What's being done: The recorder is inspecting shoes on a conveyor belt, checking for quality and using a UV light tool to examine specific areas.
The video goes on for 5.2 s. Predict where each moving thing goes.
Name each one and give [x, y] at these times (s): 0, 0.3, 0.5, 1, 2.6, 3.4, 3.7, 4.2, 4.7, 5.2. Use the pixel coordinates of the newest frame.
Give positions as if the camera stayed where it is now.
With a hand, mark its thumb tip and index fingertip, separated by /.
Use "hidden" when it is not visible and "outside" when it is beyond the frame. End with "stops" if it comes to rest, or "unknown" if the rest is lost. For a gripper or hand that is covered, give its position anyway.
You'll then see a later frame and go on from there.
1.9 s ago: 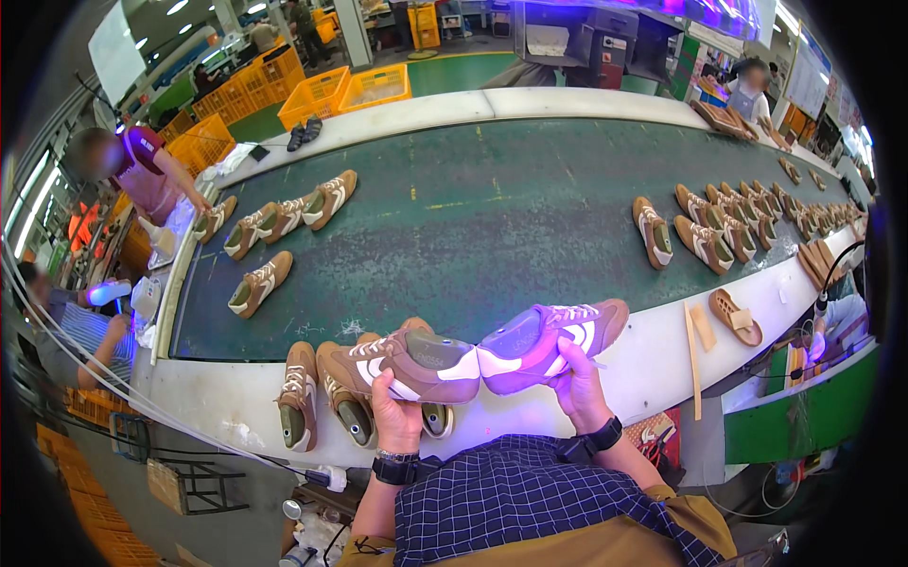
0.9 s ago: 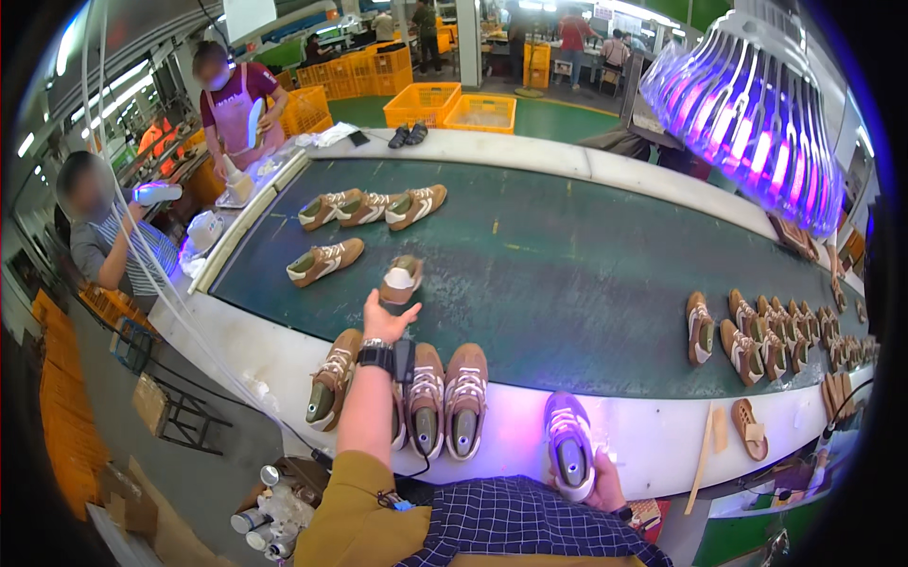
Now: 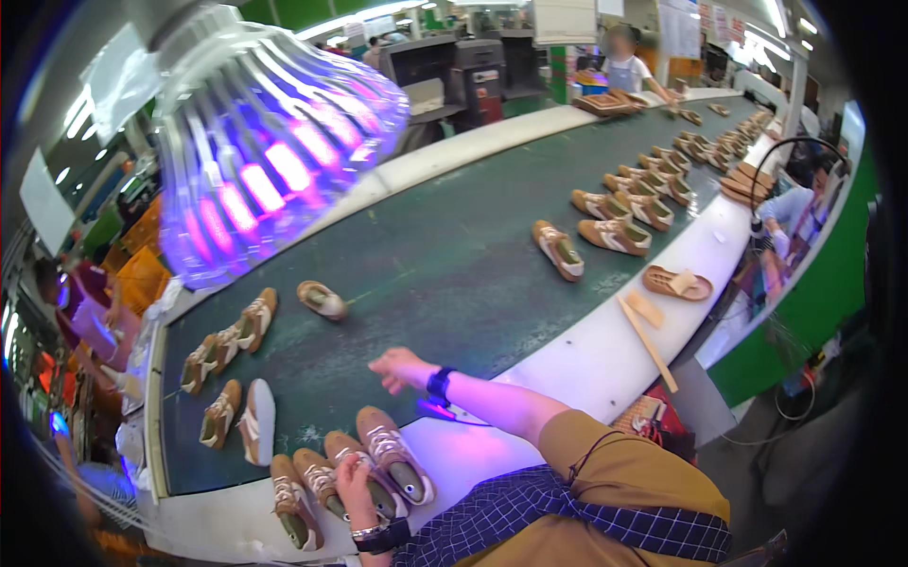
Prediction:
brown sneaker with white stripes: [322, 299] [302, 307] stops
brown sneaker with white stripes: [558, 249] [558, 249] [558, 249] [554, 245] [461, 419] [475, 428] [482, 427] [472, 382] [500, 376] [500, 378]
brown sneaker with white stripes: [394, 454] [394, 454] [394, 454] [394, 454] [424, 438] [428, 447] [435, 441] [402, 410] [394, 427] [393, 426]
left hand: [363, 466]/[359, 457] [387, 465]/[372, 453] [406, 469]/[378, 448] [402, 478]/[368, 452] [403, 411]/[379, 401] [425, 442]/[411, 418] [425, 453]/[436, 433] [380, 420]/[394, 400] [377, 437]/[379, 420] [379, 435]/[383, 418]
right hand: [373, 360]/[381, 365] [495, 344]/[500, 347] [541, 302]/[555, 300] [553, 264]/[565, 253] [460, 374]/[473, 367] [484, 424]/[468, 405] [501, 434]/[458, 408] [489, 368]/[459, 366] [506, 372]/[491, 367] [506, 375]/[490, 371]

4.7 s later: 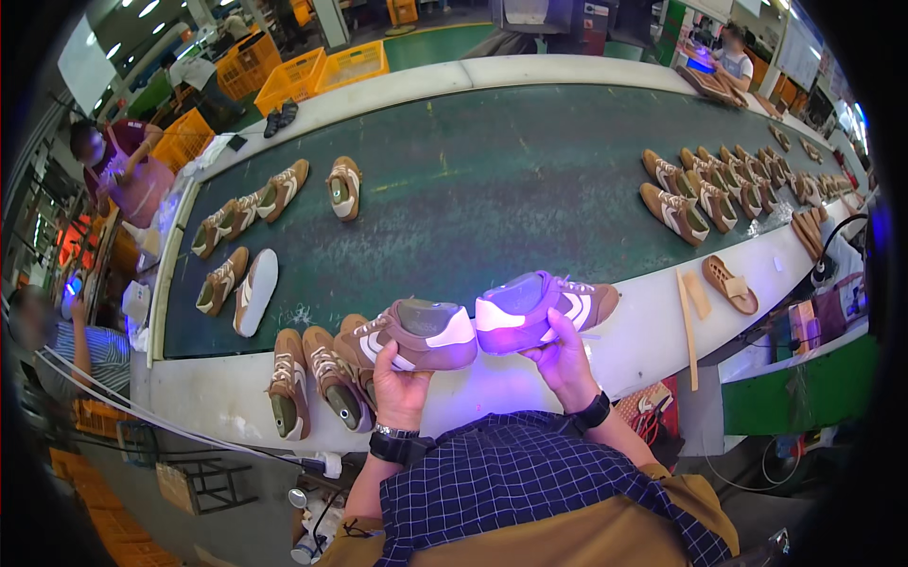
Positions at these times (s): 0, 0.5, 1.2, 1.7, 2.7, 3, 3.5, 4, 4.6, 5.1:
brown sneaker with white stripes: [543, 312] [543, 315] [542, 314] [542, 315] [539, 356] [543, 359] [542, 360] [543, 361] [539, 332] [543, 334]
brown sneaker with white stripes: [411, 336] [411, 334] [414, 334] [417, 335] [469, 359] [460, 364] [469, 393] stops
brown sneaker with white stripes: [289, 384] [289, 384] [289, 384] [289, 384] [289, 384] [289, 384] [289, 384] [297, 380] [297, 361] [482, 339]
left hand: [391, 343]/[398, 324] [393, 341]/[403, 323] [397, 342]/[405, 325] [398, 341]/[407, 326] [449, 355]/[464, 347] [446, 367]/[455, 356] [350, 373]/[352, 363] [294, 389]/[272, 385] [303, 409]/[293, 376] [447, 386]/[451, 340]
right hand: [554, 310]/[537, 299] [552, 313]/[534, 303] [552, 314]/[534, 303] [550, 315]/[534, 304] [557, 335]/[525, 348] [555, 340]/[526, 356] [556, 342]/[526, 360] [557, 347]/[529, 366] [563, 336]/[528, 340] [569, 352]/[531, 337]

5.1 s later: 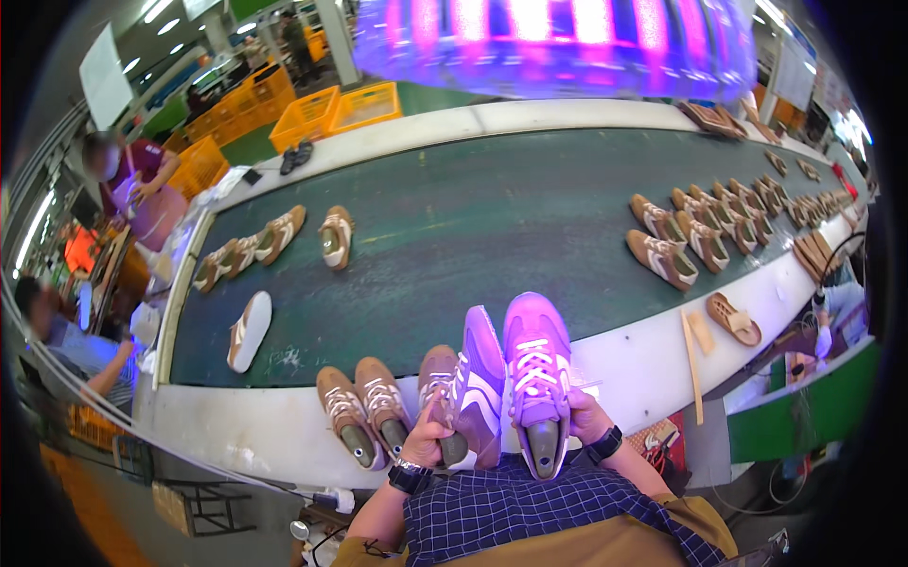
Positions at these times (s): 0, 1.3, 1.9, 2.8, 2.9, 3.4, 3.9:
brown sneaker with white stripes: [538, 380] [575, 349] [575, 351] [579, 351] [580, 349] [600, 342] [603, 344]
brown sneaker with white stripes: [478, 387] [441, 369] [450, 373] [454, 373] [454, 373] [446, 374] [455, 376]
thin white pen-like tool: [587, 391] [616, 371] hidden hidden hidden [624, 372] [628, 373]
left hand: [444, 429]/[449, 385] [415, 378]/[423, 358] [429, 380]/[434, 364] [438, 380]/[444, 366] [438, 380]/[445, 365] [441, 385]/[439, 365] [448, 385]/[446, 364]
right hand: [562, 398]/[527, 383] [584, 347]/[567, 334] [579, 350]/[560, 340] [582, 351]/[565, 340] [582, 351]/[565, 339] [591, 351]/[576, 338] [595, 352]/[581, 341]

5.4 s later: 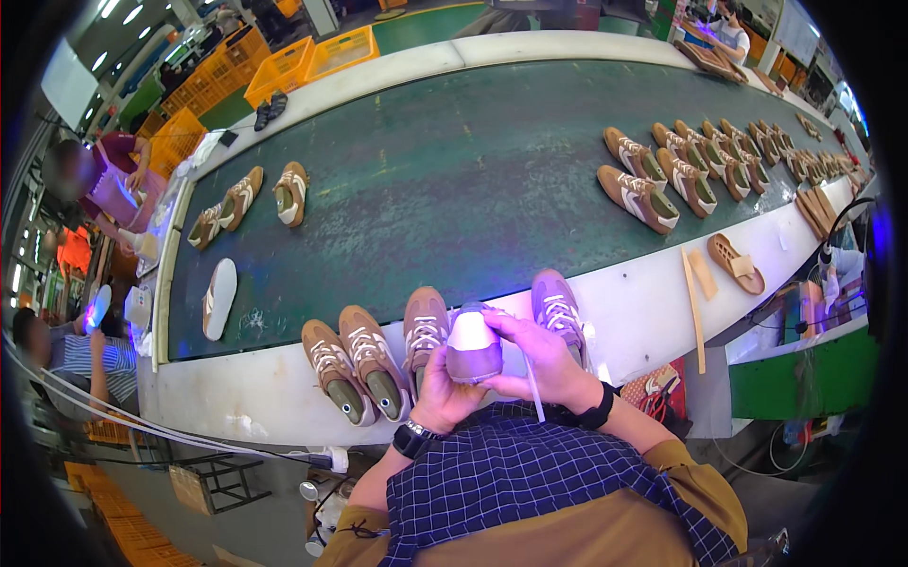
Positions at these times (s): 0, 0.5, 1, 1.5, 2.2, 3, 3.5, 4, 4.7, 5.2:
brown sneaker with white stripes: [472, 347] [478, 342] [472, 348] [491, 362] [501, 365] [521, 351] [523, 349] [528, 347] [536, 343] [537, 337]
thin white pen-like tool: [533, 386] [548, 370] [529, 320] [559, 313] [550, 302] [565, 287] [573, 277] [576, 275] [588, 276] [599, 274]
left hand: [446, 341]/[480, 331] [450, 366]/[433, 305] [492, 376]/[483, 318] [503, 391]/[489, 343] [510, 393]/[498, 349] [527, 376]/[519, 330] [531, 372]/[521, 326] [535, 371]/[527, 325] [543, 368]/[533, 320] [544, 363]/[535, 314]
right hand: [488, 386]/[491, 320] [503, 373]/[492, 312] [532, 328]/[510, 304] [522, 325]/[518, 326] [522, 323]/[518, 327] unknown

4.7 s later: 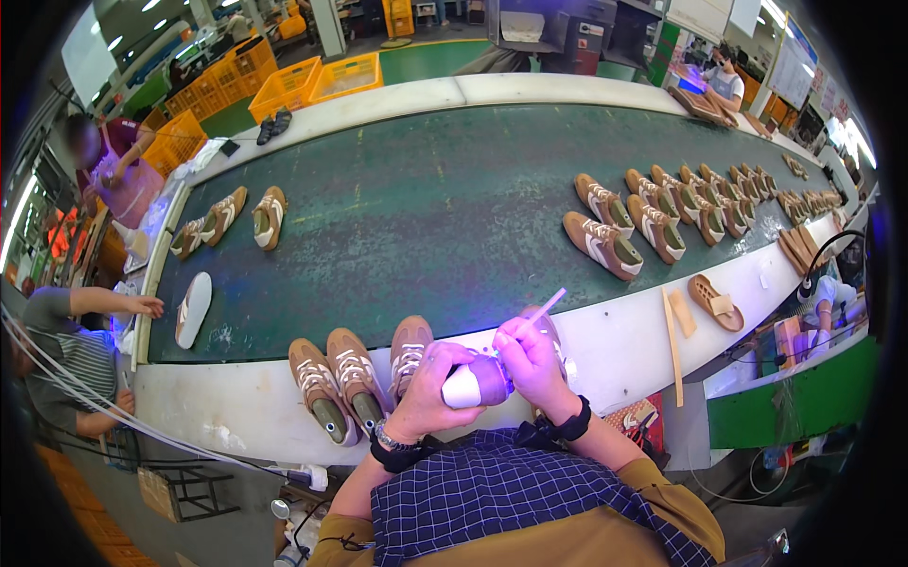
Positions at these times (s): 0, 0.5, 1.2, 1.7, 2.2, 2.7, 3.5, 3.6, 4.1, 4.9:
brown sneaker with white stripes: [475, 381] [476, 376] [478, 371] [482, 370] [487, 367] [490, 364] [494, 356] [495, 355] [499, 351] [515, 353]
thin white pen-like tool: [531, 322] [541, 321] [548, 323] [548, 319] [557, 326] [566, 330] [575, 337] [577, 337] [580, 342] [594, 323]
left hand: [481, 405]/[472, 360] [484, 401]/[475, 354] [487, 395]/[476, 349] [489, 394]/[478, 348] [494, 391]/[482, 345] [499, 388]/[487, 344] [506, 381]/[492, 333] [507, 380]/[494, 332] [510, 373]/[496, 327] [510, 383]/[523, 328]
right hand: [499, 338]/[495, 342] [504, 339]/[501, 343] [510, 339]/[507, 343] [512, 335]/[508, 338] [519, 339]/[515, 342] [524, 342]/[521, 345] [531, 346]/[530, 348] [533, 345]/[532, 346] [538, 347]/[537, 348] [559, 335]/[553, 339]

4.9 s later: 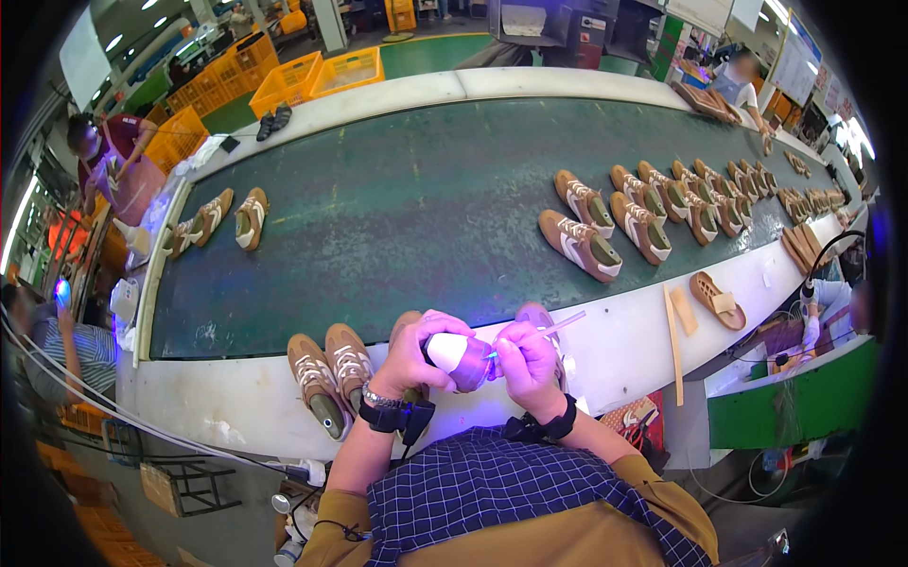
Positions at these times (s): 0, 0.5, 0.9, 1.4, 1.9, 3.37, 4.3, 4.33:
brown sneaker with white stripes: [539, 329] [539, 329] [539, 329] [539, 329] [539, 329] [565, 358] [543, 350] [544, 351]
brown sneaker with white stripes: [458, 359] [462, 357] [468, 356] [473, 355] [484, 355] [472, 351] [476, 357] [477, 357]
left hand: [451, 389]/[469, 334] [455, 386]/[473, 333] [458, 385]/[477, 333] [464, 385]/[483, 333] [473, 384]/[494, 332] [449, 364]/[471, 342] [449, 364]/[481, 341] [449, 364]/[482, 341]
right hand: [501, 343]/[495, 348] [501, 347]/[495, 351] [513, 338]/[507, 343] [517, 345]/[511, 348] [549, 327]/[540, 321] [567, 380]/[580, 357] [577, 366]/[533, 335] [579, 366]/[535, 334]

